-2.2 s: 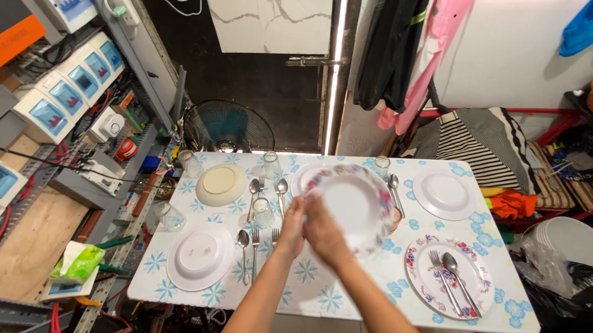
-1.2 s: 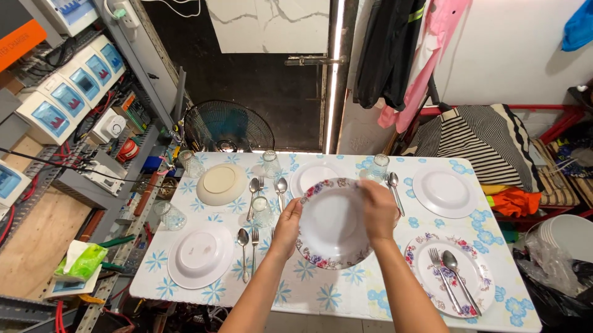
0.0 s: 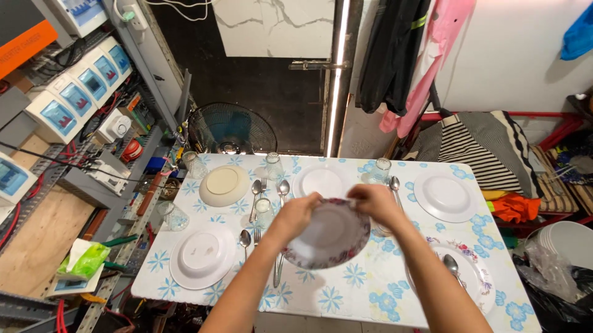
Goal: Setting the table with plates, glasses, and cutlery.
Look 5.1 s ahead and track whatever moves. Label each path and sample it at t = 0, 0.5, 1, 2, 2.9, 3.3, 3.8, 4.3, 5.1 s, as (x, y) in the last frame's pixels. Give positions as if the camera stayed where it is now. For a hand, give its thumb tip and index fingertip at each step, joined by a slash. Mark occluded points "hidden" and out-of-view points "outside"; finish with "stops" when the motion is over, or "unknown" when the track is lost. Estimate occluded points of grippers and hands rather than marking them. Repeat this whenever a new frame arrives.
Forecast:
deep white plate with floral rim: (325, 233) (326, 225) (316, 191) (331, 198) (322, 192) (325, 220) (331, 212) (321, 202) (312, 199)
crumpled white tissue: (352, 202) (360, 197) (357, 208) (375, 181) (351, 218) (363, 192) hidden hidden hidden
left hand: (311, 204)/(321, 197) (303, 193)/(305, 188) (267, 191)/(267, 186) (291, 178)/(298, 180) (284, 179)/(277, 171) (315, 193)/(311, 195) (305, 182)/(302, 184) (282, 176)/(289, 181) (273, 171)/(281, 174)
right hand: (353, 204)/(350, 196) (360, 205)/(357, 198) (351, 211)/(351, 210) (370, 188)/(369, 181) (350, 216)/(352, 212) (363, 205)/(361, 197) (320, 201)/(317, 199) (325, 199)/(331, 187) (302, 243)/(297, 223)

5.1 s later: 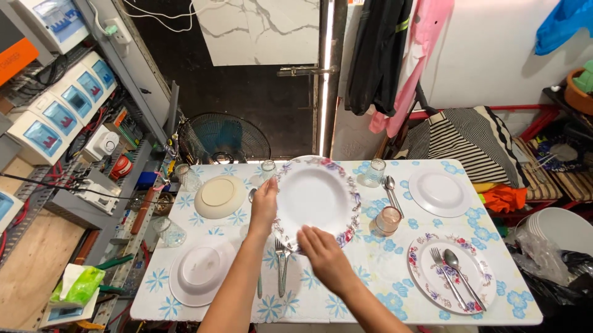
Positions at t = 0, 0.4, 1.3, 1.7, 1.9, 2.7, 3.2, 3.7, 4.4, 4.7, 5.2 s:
deep white plate with floral rim: (314, 203) (328, 203) (328, 214) (324, 211) (320, 206) (315, 200) (333, 207) (345, 230) (343, 222) (330, 197) (345, 183)
crumpled white tissue: hidden hidden hidden hidden hidden hidden hidden hidden (370, 188) (373, 207) (388, 197)
left hand: (273, 178)/(280, 180) (282, 192)/(279, 191) (286, 193)/(298, 198) (278, 190)/(292, 191) (270, 188)/(287, 189) (264, 193)/(280, 188) (283, 190)/(298, 190) (321, 203)/(323, 213) (310, 195)/(310, 199) (279, 191)/(288, 187) (295, 201)/(290, 198)
right hand: (307, 249)/(301, 229) (362, 205)/(361, 199) (332, 215)/(338, 189) (318, 225)/(326, 196) (306, 245)/(306, 216) (323, 249)/(317, 225) (324, 241)/(326, 212) (334, 215)/(330, 195) (370, 191)/(364, 182) (373, 203)/(367, 201) (388, 195)/(386, 195)

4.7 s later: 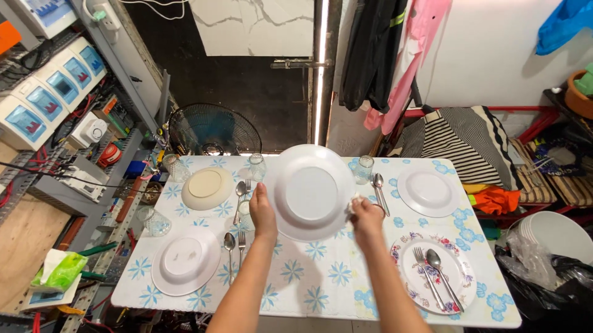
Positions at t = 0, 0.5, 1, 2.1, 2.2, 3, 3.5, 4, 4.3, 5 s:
deep white plate with floral rim: (310, 192) (326, 178) (312, 208) (323, 261) (325, 261) (314, 251) stops
flat plate with floral center and rim: (433, 272) (433, 272) (433, 272) (433, 272) (433, 272) (433, 272) (433, 272) (433, 272) (433, 272) (423, 256)
metal fork and spoon pair: (436, 277) (436, 277) (436, 277) (436, 277) (436, 277) (436, 277) (436, 277) (428, 254) (425, 253) (433, 269)
crumpled white tissue: (355, 203) (370, 193) (329, 186) (385, 214) (388, 214) (425, 222) (438, 242) hidden hidden hidden
left hand: (258, 185)/(269, 181) (274, 195)/(271, 192) (286, 192)/(285, 192) (298, 255)/(291, 258) (299, 260)/(287, 257) (328, 215)/(330, 212) (335, 200)/(339, 199) (350, 205)/(353, 205) (372, 225)/(373, 223) (390, 247)/(386, 240)
right hand: (355, 199)/(349, 197) (370, 192)/(368, 191) (333, 191)/(328, 183) (385, 219)/(385, 210) (389, 218)/(389, 210) (423, 229)/(422, 220) (439, 248)/(431, 241) (417, 267)/(438, 262) (421, 265)/(428, 263) (430, 274)/(430, 268)

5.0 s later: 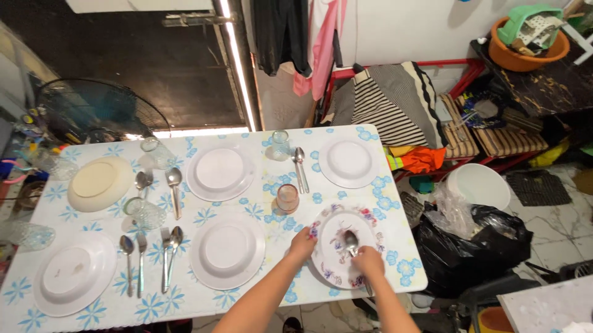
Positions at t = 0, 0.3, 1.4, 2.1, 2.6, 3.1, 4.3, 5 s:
flat plate with floral center and rim: (345, 246) (300, 187) (186, 184) (148, 209) (82, 230) (86, 233) (122, 293) (122, 283)
metal fork and spoon pair: (358, 256) (362, 235) (308, 241) (271, 276) stops
left hand: (316, 237)/(314, 229) (264, 187)/(263, 185) (174, 207)/(176, 200) (149, 201)/(161, 199) (110, 203)/(131, 200) (114, 202)/(130, 195) (157, 217)/(175, 213) (162, 208)/(181, 205)
right hand: (357, 259)/(359, 251) (360, 233)/(361, 232) (312, 239)/(322, 245) (280, 191)/(290, 176) (190, 241)/(182, 215) (178, 251)/(171, 223) (219, 226)/(230, 198) (192, 238)/(197, 208)

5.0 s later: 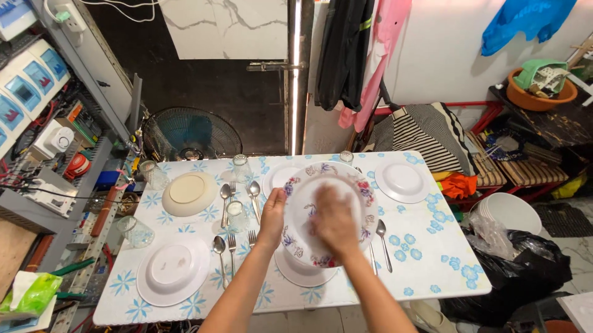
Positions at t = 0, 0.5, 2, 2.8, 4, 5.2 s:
flat plate with floral center and rim: (327, 214) (330, 208) (329, 203) (341, 208) (350, 221) (346, 187)
left hand: (281, 192)/(291, 193) (279, 191)/(288, 190) (277, 188)/(286, 192) (291, 184)/(294, 182) (314, 180)/(316, 184) (323, 210)/(333, 208)
right hand: (316, 212)/(325, 186) (306, 225)/(311, 198) (305, 217)/(306, 191) (380, 195)/(383, 183) (386, 203)/(384, 197) (385, 189)/(386, 185)

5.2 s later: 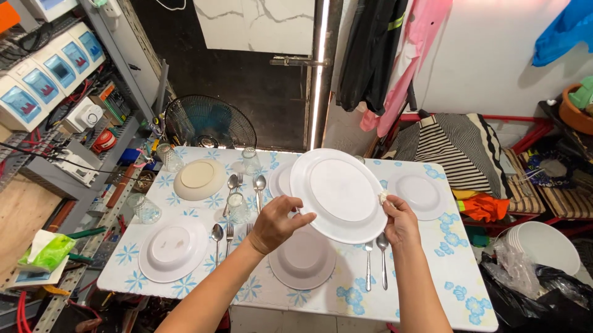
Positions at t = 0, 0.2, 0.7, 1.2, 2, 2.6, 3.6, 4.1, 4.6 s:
flat plate with floral center and rim: (339, 195) (338, 198) (334, 204) (330, 208) (320, 198) (326, 209) (340, 213) (346, 212) (357, 211)
crumpled white tissue: (383, 198) (379, 203) (372, 212) (367, 212) (376, 195) (379, 184) (396, 194) (401, 195) hidden
left hand: (304, 217)/(313, 216) (305, 213)/(313, 214) (304, 215)/(314, 214) (301, 216)/(311, 216) (276, 185)/(287, 185) (284, 194)/(292, 194) (294, 193)/(301, 195) (301, 189)/(310, 193) (306, 184)/(315, 184)
right hand: (387, 202)/(389, 197) (383, 206)/(384, 201) (376, 214)/(376, 209) (371, 215)/(370, 210) (383, 194)/(383, 190) (376, 186)/(381, 180) (395, 196)/(399, 192) (401, 196)/(407, 192) (308, 236)/(310, 207)

